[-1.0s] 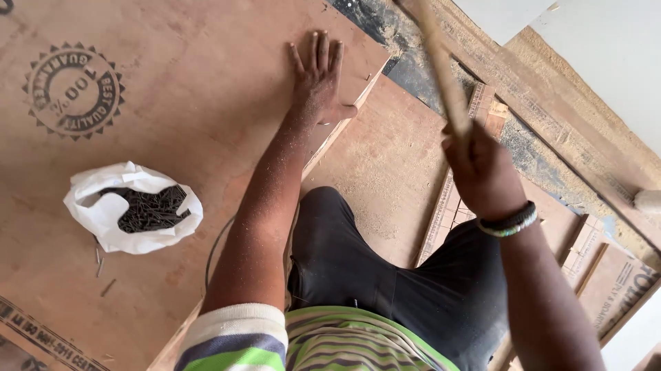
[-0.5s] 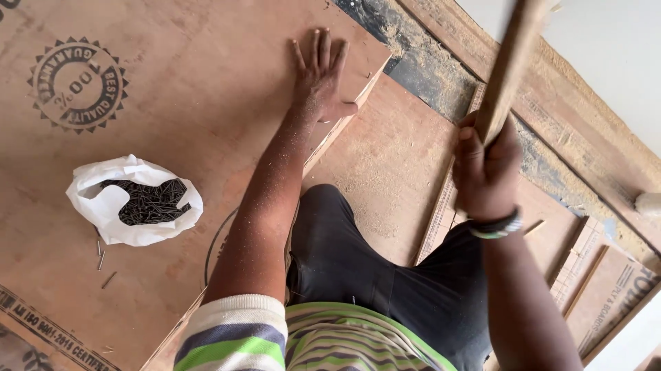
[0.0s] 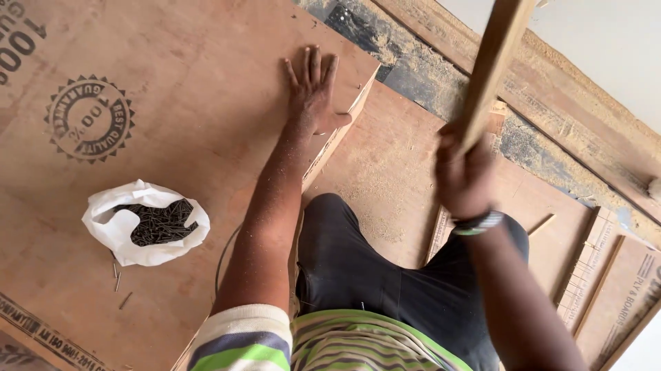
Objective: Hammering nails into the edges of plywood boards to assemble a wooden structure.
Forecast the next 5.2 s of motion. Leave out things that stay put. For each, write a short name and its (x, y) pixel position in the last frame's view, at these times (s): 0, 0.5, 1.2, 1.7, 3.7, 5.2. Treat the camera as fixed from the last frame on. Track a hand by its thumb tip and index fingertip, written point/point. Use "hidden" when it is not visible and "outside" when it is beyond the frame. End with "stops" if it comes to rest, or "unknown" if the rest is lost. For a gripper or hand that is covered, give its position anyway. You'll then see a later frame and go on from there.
wooden-handled hammer: (496, 57) (466, 79) (396, 70) (453, 73) hidden hidden
left hand: (346, 121)/(329, 51) (346, 121)/(330, 52) (346, 119)/(331, 49) (346, 119)/(332, 50) (163, 320)/(160, 338) (255, 323)/(229, 317)
right hand: (447, 135)/(444, 132) (432, 149)/(428, 142) (412, 143)/(417, 154) (439, 136)/(438, 144) unknown

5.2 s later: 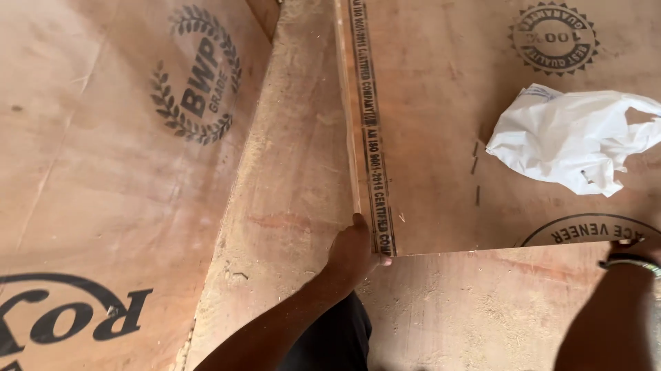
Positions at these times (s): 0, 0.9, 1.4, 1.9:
left hand: (390, 261)/(362, 226) (386, 229)/(343, 198) (352, 261)/(333, 239) (315, 195)/(295, 194)
right hand: (660, 232)/(654, 214) (619, 287)/(593, 275) outside outside

